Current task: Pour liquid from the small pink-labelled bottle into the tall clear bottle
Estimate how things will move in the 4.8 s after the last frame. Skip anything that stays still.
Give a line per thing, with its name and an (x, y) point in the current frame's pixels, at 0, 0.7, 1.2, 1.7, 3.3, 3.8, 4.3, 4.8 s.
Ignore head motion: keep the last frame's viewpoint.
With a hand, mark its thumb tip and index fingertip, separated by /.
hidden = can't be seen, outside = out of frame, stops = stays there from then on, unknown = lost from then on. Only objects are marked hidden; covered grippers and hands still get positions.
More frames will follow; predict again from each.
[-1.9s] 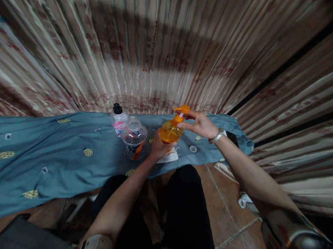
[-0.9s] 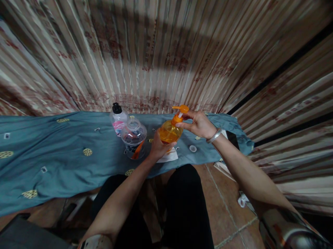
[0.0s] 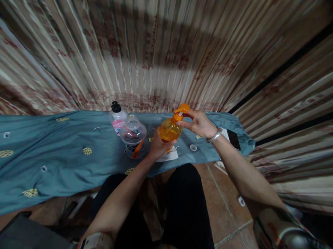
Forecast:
white paper tissue: (170, 155) (170, 155) (170, 155) (170, 155) (170, 155) (166, 156) (181, 143) (174, 128)
right hand: (173, 125)/(171, 116) (168, 123)/(172, 115) (169, 123)/(171, 118) (169, 119)/(175, 116) (181, 137)/(180, 133) (172, 150)/(174, 152) (185, 134)/(185, 138) (167, 127)/(175, 115)

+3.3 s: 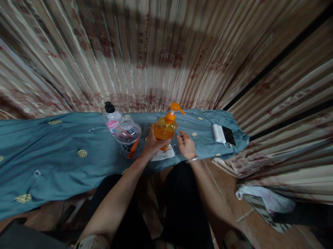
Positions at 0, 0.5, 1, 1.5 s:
white paper tissue: (164, 154) (161, 154) (174, 141) (166, 126)
right hand: (177, 135)/(175, 131) (168, 148)/(170, 151) (179, 132)/(179, 136) (161, 126)/(168, 114)

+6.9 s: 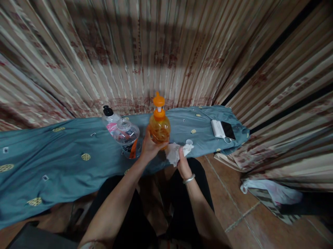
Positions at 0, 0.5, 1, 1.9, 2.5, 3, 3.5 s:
orange pump bottle: (160, 127) (158, 126) (161, 125) (169, 127) (172, 129) (171, 131) (175, 127)
white paper tissue: (177, 153) (171, 144) stops
left hand: (167, 142)/(154, 126) (165, 140)/(151, 123) (167, 141)/(153, 123) (173, 146)/(160, 127) (167, 143)/(162, 131) (180, 142)/(170, 127) (178, 147)/(163, 126)
right hand: (180, 147)/(170, 145) (164, 153)/(169, 139) (154, 155)/(154, 148) (165, 135)/(171, 124) (165, 132)/(184, 122) (169, 147)/(176, 132) (171, 138)/(173, 124)

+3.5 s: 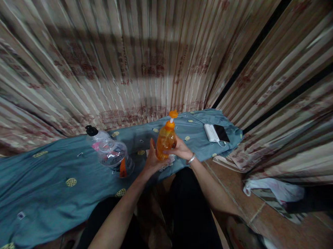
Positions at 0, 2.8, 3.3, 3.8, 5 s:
orange pump bottle: (166, 139) (170, 119) stops
small pink-labelled bottle: (99, 142) (99, 142) (99, 142) (99, 142) (155, 144)
black bottle cap: (92, 131) (92, 131) (92, 131) (92, 131) (159, 125)
left hand: (171, 160)/(155, 138) (102, 184)/(89, 173) (129, 167)/(98, 152) (128, 166)/(108, 154) (124, 172)/(103, 160)
right hand: (162, 153)/(164, 137) (174, 136)/(177, 131) (182, 156)/(182, 150) (183, 154)/(183, 146) (153, 132)/(156, 130)

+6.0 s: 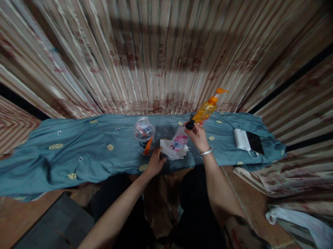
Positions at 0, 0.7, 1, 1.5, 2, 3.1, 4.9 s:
black bottle cap: (190, 125) (178, 124) (180, 125) (179, 125) (179, 124) (179, 124) (200, 139)
right hand: (185, 129)/(184, 125) (173, 128)/(175, 125) (175, 130)/(175, 123) (176, 131)/(178, 121) (176, 130)/(179, 125) (175, 130)/(177, 121) (197, 140)/(196, 139)

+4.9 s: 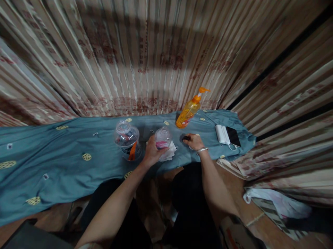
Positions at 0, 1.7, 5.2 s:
left hand: (168, 148)/(159, 135) (134, 148)/(127, 143) unknown
right hand: (184, 140)/(182, 139) (159, 151)/(163, 144) (157, 148)/(163, 141)

